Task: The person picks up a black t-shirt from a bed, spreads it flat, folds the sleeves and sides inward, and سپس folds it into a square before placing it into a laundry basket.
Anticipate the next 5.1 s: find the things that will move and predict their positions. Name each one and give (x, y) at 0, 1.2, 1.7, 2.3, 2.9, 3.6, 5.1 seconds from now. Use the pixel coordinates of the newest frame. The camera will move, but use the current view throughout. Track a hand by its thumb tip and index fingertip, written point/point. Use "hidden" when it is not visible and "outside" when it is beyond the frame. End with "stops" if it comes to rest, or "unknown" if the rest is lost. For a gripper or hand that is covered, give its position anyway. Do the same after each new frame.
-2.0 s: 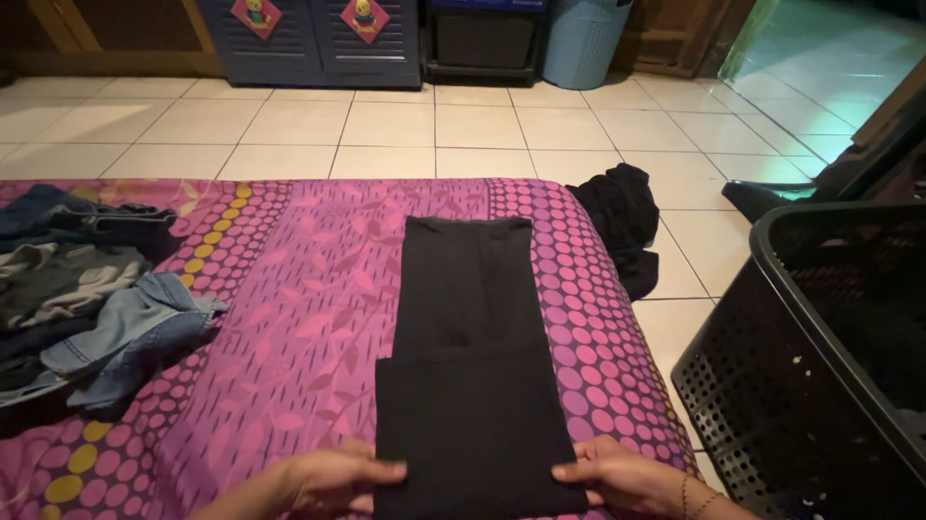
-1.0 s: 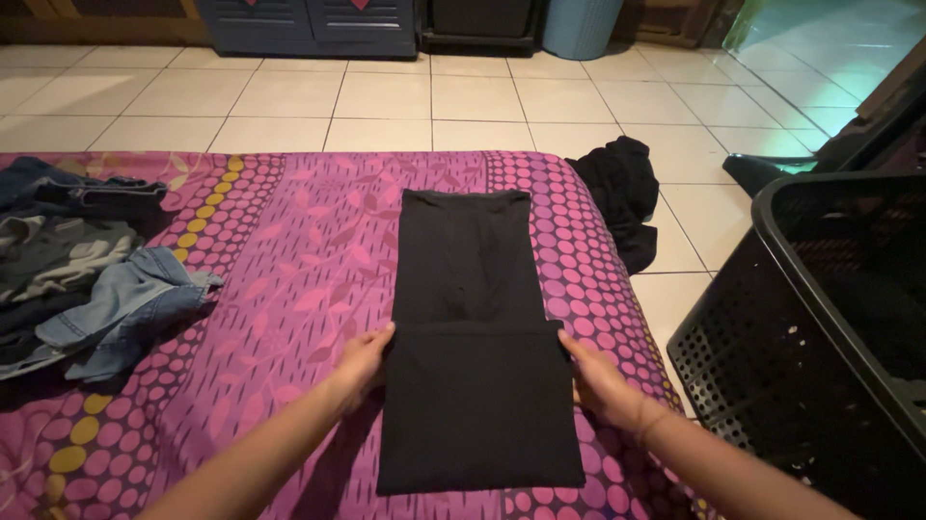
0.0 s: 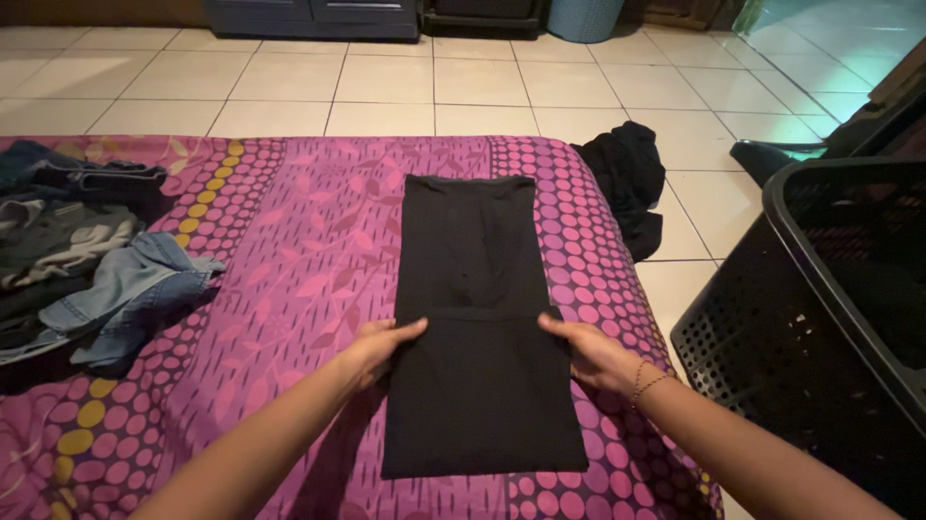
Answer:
left hand: (416, 322)/(411, 332) (415, 313)/(423, 325) (399, 318)/(392, 313) (452, 358)/(441, 310) (393, 378)/(412, 334) (382, 366)/(407, 326) (411, 291)/(414, 308)
right hand: (550, 319)/(535, 332) (545, 310)/(526, 325) (559, 318)/(561, 325) (518, 357)/(519, 313) (574, 365)/(548, 327) (567, 376)/(548, 330) (554, 284)/(549, 294)

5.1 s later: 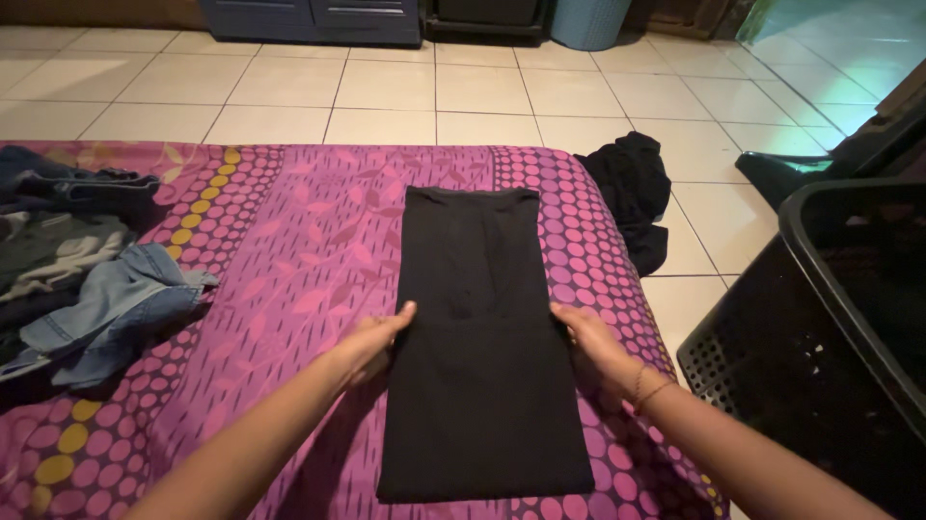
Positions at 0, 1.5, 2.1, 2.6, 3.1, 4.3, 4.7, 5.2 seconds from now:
left hand: (408, 311)/(411, 328) (388, 321)/(396, 323) (390, 362)/(373, 380) (384, 423)/(380, 430) (384, 458)/(374, 462) (377, 391)/(412, 329) (381, 394)/(413, 342) (388, 395)/(415, 334)
right hand: (559, 306)/(553, 316) (552, 316)/(555, 308) (582, 366)/(577, 360) (578, 441)/(587, 443) (588, 468)/(592, 470) (566, 397)/(529, 337) (585, 395)/(542, 350) (577, 410)/(534, 354)

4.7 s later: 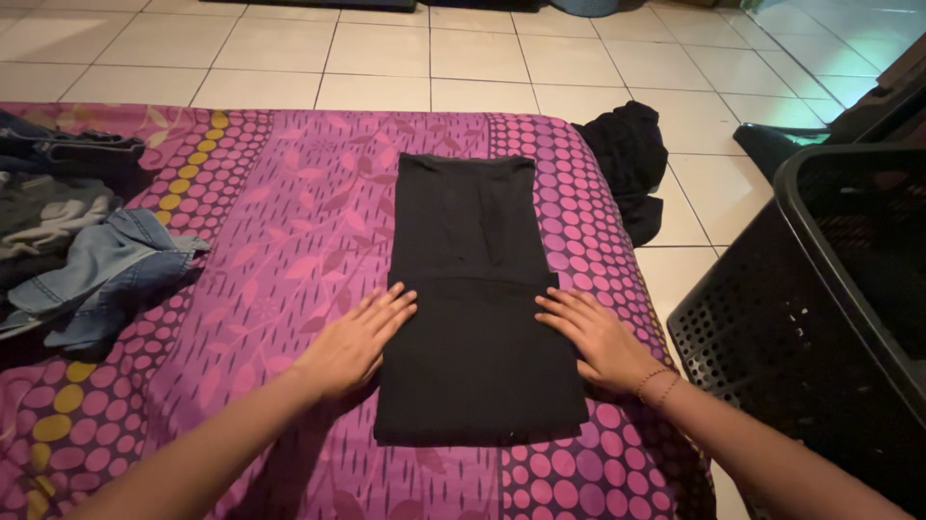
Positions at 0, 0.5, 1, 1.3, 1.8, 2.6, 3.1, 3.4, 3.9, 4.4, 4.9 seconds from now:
black AC/DC t-shirt: (473, 298) (476, 298) (472, 308) (471, 320) (465, 340) (469, 366) (474, 355) (470, 364) (474, 356) (470, 360) (474, 365)
left hand: (378, 354)/(410, 304) (385, 356)/(412, 297) (366, 377)/(426, 340) (368, 384)/(407, 361) (379, 359)/(385, 382) (391, 386)/(378, 382) (387, 360)/(374, 365) (386, 364)/(374, 365) (385, 340)/(377, 333) (383, 364)/(373, 361) (376, 368)/(368, 369)
right hand: (579, 357)/(538, 313) (571, 371)/(530, 317) (588, 374)/(533, 342) (603, 378)/(548, 361) (569, 368)/(557, 393) (563, 379)/(562, 379) (575, 347)/(577, 341) (559, 357)/(564, 354) (569, 337)/(571, 330) (561, 354)/(566, 345) (580, 360)/(586, 347)

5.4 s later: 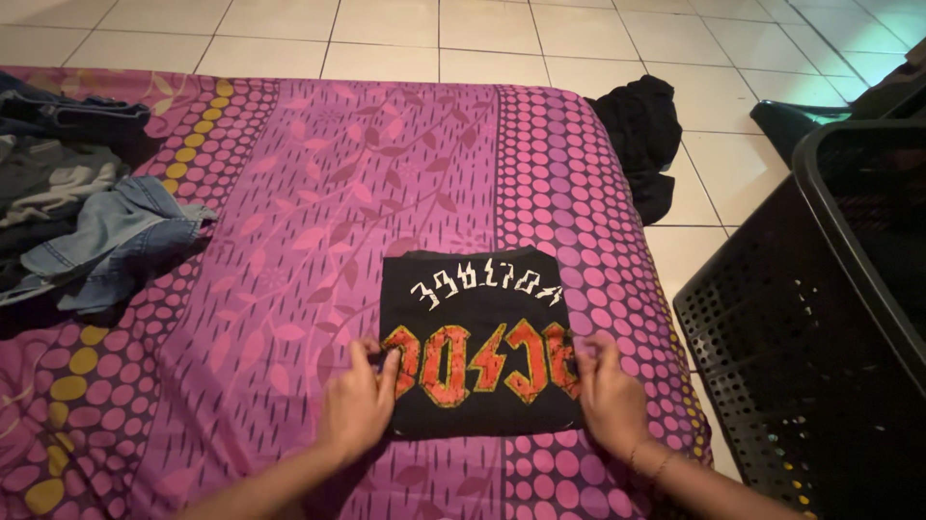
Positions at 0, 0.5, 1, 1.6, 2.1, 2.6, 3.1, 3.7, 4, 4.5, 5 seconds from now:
left hand: (389, 355)/(371, 351) (386, 257)/(371, 284) (402, 259)/(389, 259) (399, 253)/(383, 258) (390, 257)/(382, 268) (390, 253)/(378, 257) (460, 300)/(440, 252) (467, 376)/(449, 311) (460, 423)/(450, 337) (393, 263)/(365, 263) (400, 257)/(398, 263)
right hand: (585, 357)/(591, 344) (554, 270)/(555, 285) (550, 260)/(559, 258) (559, 239)/(563, 234) (556, 276)/(551, 268) (549, 279)/(546, 260) (490, 310)/(490, 266) (502, 355)/(517, 300) (508, 397)/(512, 333) (549, 348)/(559, 295) (529, 315)/(530, 306)

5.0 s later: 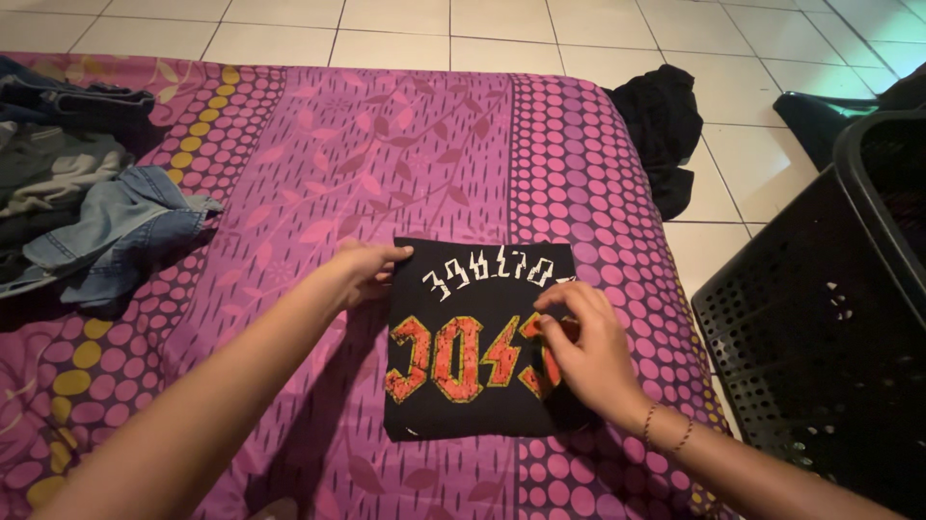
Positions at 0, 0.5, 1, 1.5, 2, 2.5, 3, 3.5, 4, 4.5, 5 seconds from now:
black AC/DC t-shirt: (483, 339) (508, 380) (549, 372) (549, 308) (551, 292) (554, 267) (498, 298) stops
left hand: (408, 251)/(405, 257) (545, 305)/(527, 280) (437, 239)/(442, 247) (419, 256)/(445, 238) (431, 260)/(444, 219) (410, 189)/(407, 199) (412, 202)/(412, 209) (394, 306)/(385, 329) (421, 357)/(400, 347) (414, 356)/(400, 348) (407, 349)/(401, 360)
right hand: (545, 319)/(546, 309) (507, 344)/(535, 285) (581, 308)/(566, 286) (667, 262)/(635, 252) (696, 235)/(675, 228) (710, 213)/(696, 202) (586, 222)/(584, 218) (605, 316)/(604, 327) (599, 358)/(607, 349) (593, 367)/(604, 356) (599, 371)/(609, 366)

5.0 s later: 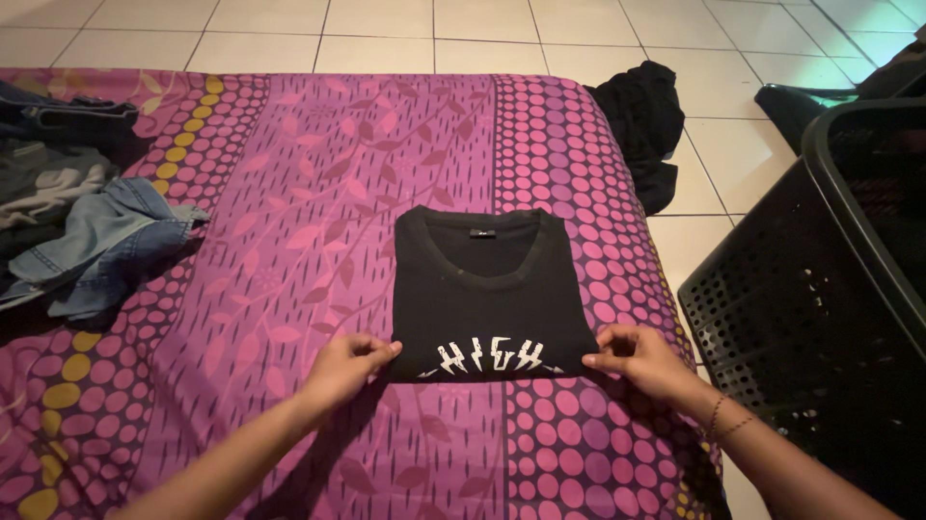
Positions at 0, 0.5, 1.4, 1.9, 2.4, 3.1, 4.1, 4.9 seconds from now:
black AC/DC t-shirt: (489, 298) (489, 299) (489, 299) (487, 295) (489, 297) (726, 259) outside outside
left hand: (397, 348)/(392, 359) (374, 309)/(350, 278) (412, 288)/(383, 269) (415, 266)/(401, 283) (407, 278)/(400, 268) (600, 184)/(604, 157) outside outside
right hand: (588, 363)/(599, 358) (591, 317)/(596, 273) (564, 307)/(584, 267) (562, 286)/(570, 290) (573, 297)/(568, 264) (877, 287)/(865, 238) outside outside

